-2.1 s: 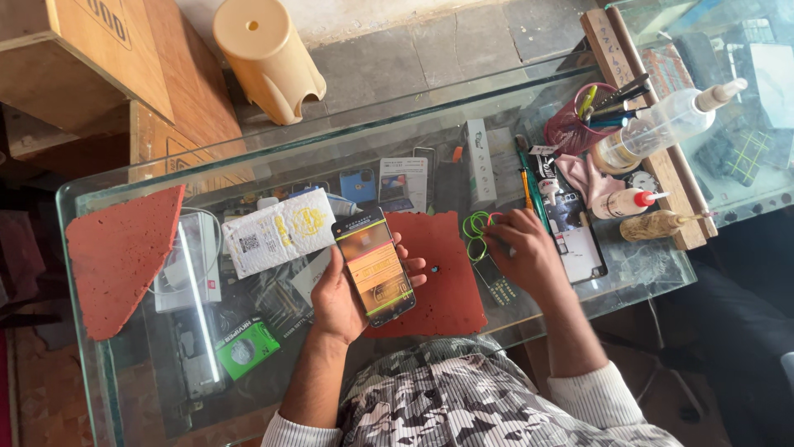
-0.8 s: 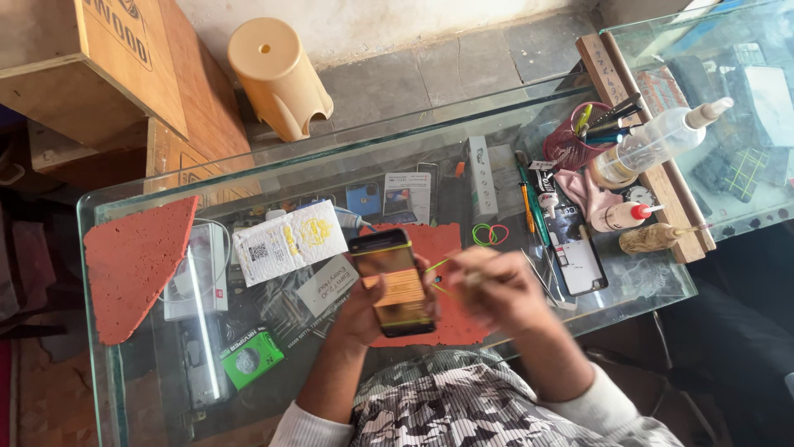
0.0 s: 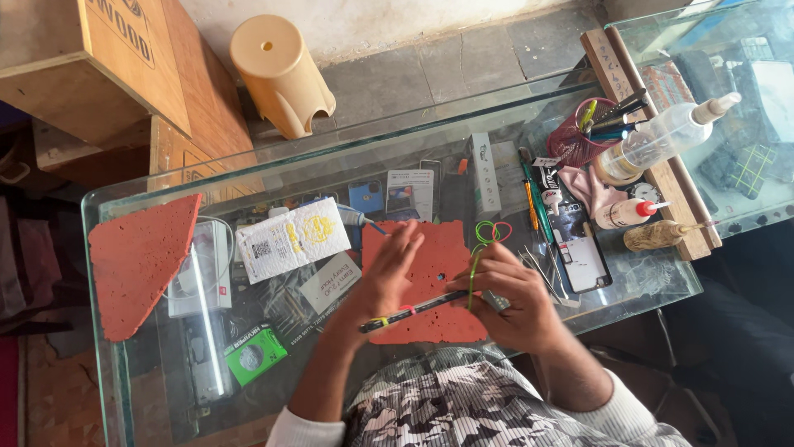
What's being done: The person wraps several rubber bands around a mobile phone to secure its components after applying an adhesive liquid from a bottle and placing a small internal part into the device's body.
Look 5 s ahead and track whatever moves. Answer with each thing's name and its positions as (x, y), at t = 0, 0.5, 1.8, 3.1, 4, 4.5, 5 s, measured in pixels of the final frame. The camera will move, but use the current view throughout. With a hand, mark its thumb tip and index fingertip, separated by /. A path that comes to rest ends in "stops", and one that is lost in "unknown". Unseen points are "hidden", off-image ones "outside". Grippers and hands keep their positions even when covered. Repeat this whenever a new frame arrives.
black smartphone with lit screen: (416, 309) (432, 306) (420, 282) (425, 291) (424, 281) (418, 245) (402, 217)
yellow-green rubber band: (473, 276) (455, 283) (491, 269) (430, 271) (426, 266) (419, 234) (400, 207)
left hand: (405, 284)/(416, 239) (452, 310)/(434, 322) (389, 273)/(428, 263) (389, 271)/(445, 281) (389, 261)/(442, 263) (385, 231)/(418, 227) (373, 208)/(403, 203)
right hand: (460, 301)/(454, 283) (453, 309)/(445, 293) (466, 295)/(498, 203) (472, 275)/(476, 269) (465, 278)/(466, 262) (448, 242)/(448, 232) (430, 225)/(427, 207)

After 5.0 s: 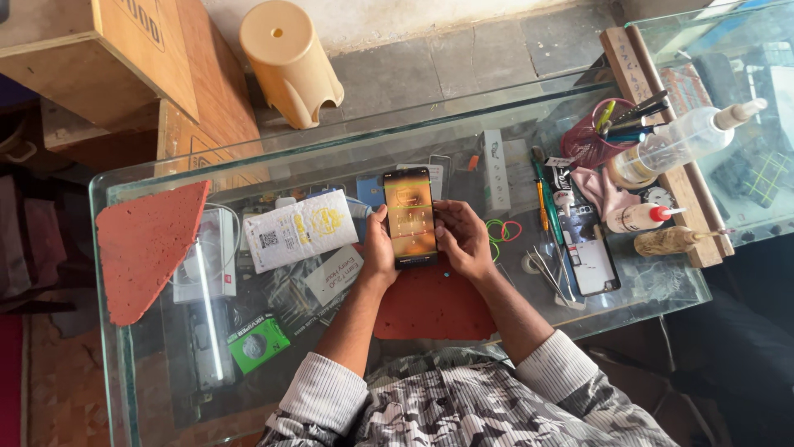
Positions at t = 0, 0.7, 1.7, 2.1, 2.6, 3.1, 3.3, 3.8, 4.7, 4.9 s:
black smartphone with lit screen: (411, 217) (407, 197) (403, 231) (404, 233) (400, 245) (402, 247) (411, 237) (411, 238) (453, 219) (446, 225)
yellow-green rubber band: (409, 207) hidden hidden hidden (393, 237) (398, 239) (408, 229) (409, 231) (453, 209) (445, 215)
left hand: (382, 207)/(412, 203) (382, 204)/(417, 193) (353, 206)/(396, 197) (355, 206)/(397, 197) (353, 195)/(406, 202) (336, 201)/(408, 200) (361, 204)/(416, 201) (364, 204)/(416, 202) (430, 249)/(424, 230) (423, 258)/(421, 209)
right hand: (439, 226)/(437, 208) (409, 257)/(441, 185) (410, 266)/(428, 214) (413, 266)/(428, 215) (420, 285)/(411, 239) (423, 284)/(412, 245) (424, 273)/(420, 226) (419, 284)/(429, 214) (465, 238)/(458, 211) (461, 238)/(449, 215)

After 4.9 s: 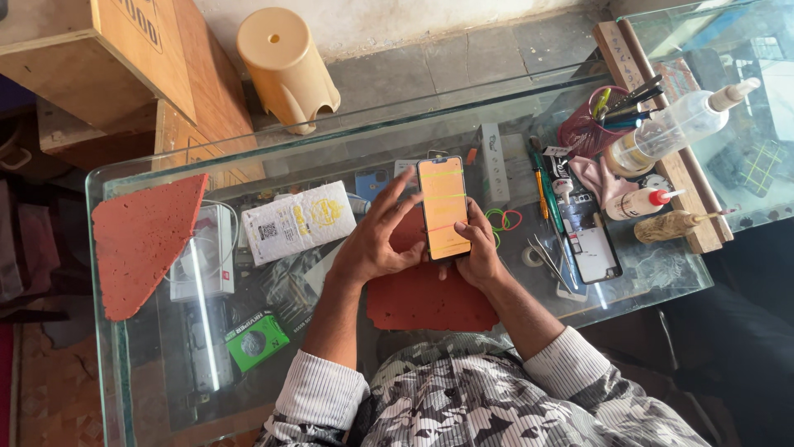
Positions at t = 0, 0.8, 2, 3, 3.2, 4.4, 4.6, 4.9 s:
left hand: (421, 242)/(419, 191) (412, 236)/(405, 180) (413, 243)/(402, 180) (427, 230)/(423, 193) (423, 233)/(422, 193) (419, 242)/(415, 183) (418, 244)/(415, 185) (420, 228)/(418, 193)
right hand: (459, 221)/(447, 201) (447, 229)/(438, 204) (443, 236)/(439, 212) (441, 222)/(436, 211) (449, 221)/(438, 209) (440, 240)/(437, 205) (441, 242)/(434, 205) (443, 235)/(432, 208)

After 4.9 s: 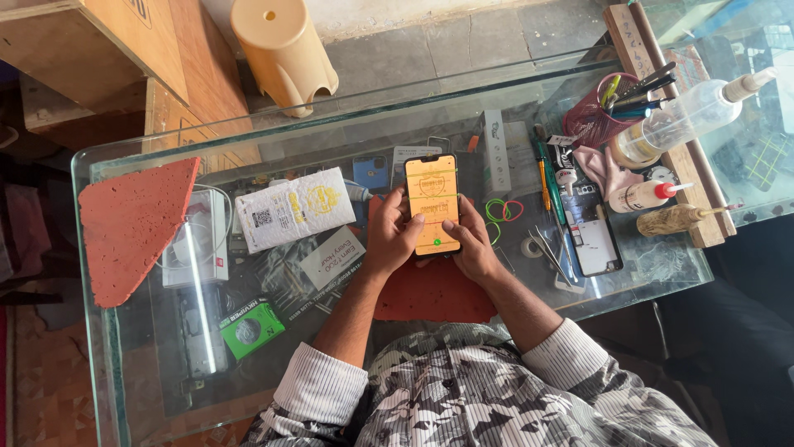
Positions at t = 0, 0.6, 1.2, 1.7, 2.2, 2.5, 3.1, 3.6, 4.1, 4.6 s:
black smartphone with lit screen: (434, 205) (436, 206) (434, 204) (433, 207) (439, 208) (437, 208) (406, 217) (420, 226) (440, 243) (437, 241)
yellow-green rubber band: (433, 196) (435, 197) (434, 196) (433, 197) (437, 199) (437, 199) (403, 207) (419, 217) (440, 234) (439, 232)
pink rubber band: (511, 210) (511, 210) (511, 210) (511, 210) (511, 210) (511, 210) (511, 215) (508, 213) (484, 222) (479, 223)
left hand: (421, 218)/(420, 181) (424, 222)/(423, 182) (421, 235)/(418, 174) (424, 232)/(419, 177) (427, 233)/(426, 186) (426, 228)/(424, 185) (364, 189)/(418, 183) (385, 194)/(442, 193) (422, 226)/(462, 209) (429, 233)/(457, 213)
right hand: (445, 225)/(435, 197) (442, 219)/(437, 199) (445, 230)/(436, 196) (448, 231)/(431, 196) (461, 205)/(436, 200) (460, 205)/(436, 201) (510, 217)/(510, 209) (515, 223)/(517, 213) (499, 223)/(492, 228) (492, 221)/(486, 232)

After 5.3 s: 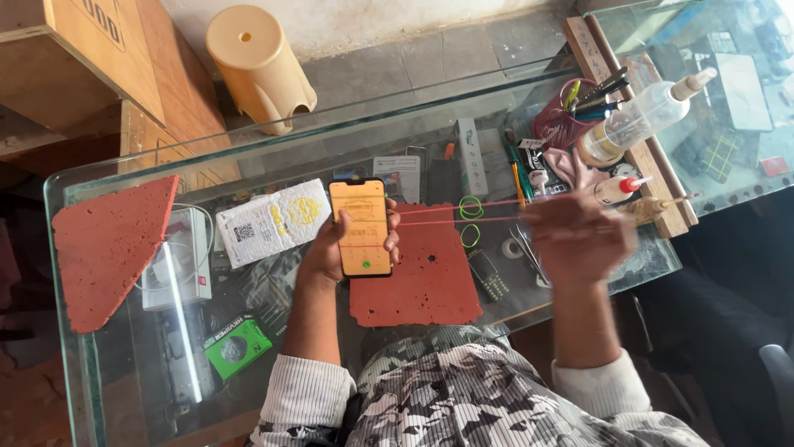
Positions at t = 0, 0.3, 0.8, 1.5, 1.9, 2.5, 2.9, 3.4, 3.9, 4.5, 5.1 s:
black smartphone with lit screen: (361, 228) (416, 253) (433, 249) (399, 228) (397, 221) (389, 243) (403, 254) (396, 251) (392, 250) (397, 237) (392, 232)
yellow-green rubber band: (360, 220) hidden hidden hidden hidden (385, 234) (400, 244) (393, 241) (387, 238) (395, 225) (388, 221)
pink rubber band: (459, 214) (458, 239) (463, 221) (412, 227) (406, 217) (401, 238) (414, 250) (408, 247) (403, 246) (409, 235) (404, 229)
left hand: (341, 216)/(392, 205) (401, 235)/(441, 225) (441, 241)/(436, 218) (398, 214)/(395, 201) (377, 205)/(386, 197) (319, 206)/(381, 179) (341, 208)/(401, 196) (335, 207)/(391, 192) (331, 202)/(384, 189) (337, 202)/(416, 200) (336, 203)/(411, 201)
right hand: (606, 213)/(581, 236) (502, 242)/(491, 230) (447, 266)/(449, 199) (422, 253)/(424, 244) (458, 233)/(447, 229) (424, 276)/(412, 244) (429, 257)/(421, 251) (428, 281)/(417, 248) (424, 300)/(412, 244) (431, 284)/(423, 238) (475, 224)/(471, 215)

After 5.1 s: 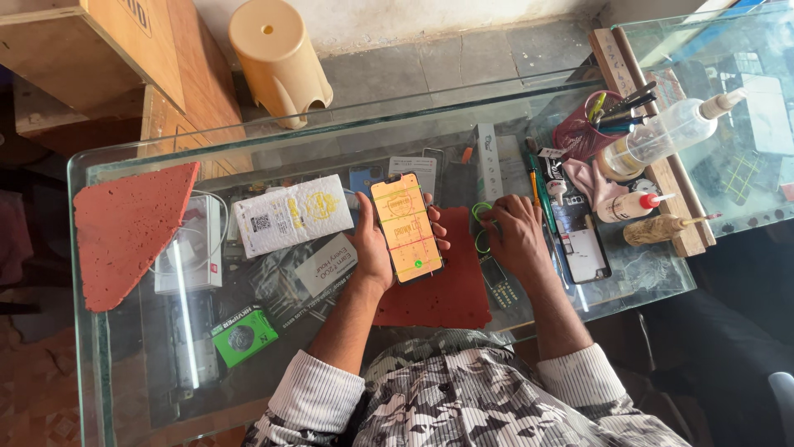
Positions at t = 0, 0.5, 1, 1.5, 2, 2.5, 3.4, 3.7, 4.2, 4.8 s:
black smartphone with lit screen: (406, 227) (427, 245) (419, 238) (386, 219) (406, 246) (413, 259) (431, 219) (424, 244) (445, 250) (421, 225)
yellow-green rubber band: (403, 216) (427, 235) (419, 226) (383, 209) (408, 236) hidden hidden hidden hidden hidden
pink rubber band: (418, 225) (440, 246) (431, 238) (398, 218) (418, 248) hidden hidden hidden hidden hidden
green rubber band: (483, 212) (473, 224) (474, 215) (430, 218) (451, 234) (497, 253) (486, 238) (479, 243) (457, 248) (408, 231)
left hand: (352, 195)/(427, 198) (388, 202)/(445, 204) (376, 195)/(437, 198) (337, 185)/(403, 177) (359, 197)/(433, 215) (373, 201)/(447, 242) (411, 214)/(428, 202) (436, 221)/(424, 200) (457, 244)/(443, 220) (397, 201)/(401, 189)
right hand: (488, 225)/(485, 216) (486, 218)/(481, 225) (488, 212)/(488, 216) (444, 240)/(435, 225) (472, 220)/(455, 232) (580, 244)/(566, 244) (477, 240)/(472, 235) (452, 279)/(463, 212) (435, 287)/(433, 235) (473, 247)/(458, 240)

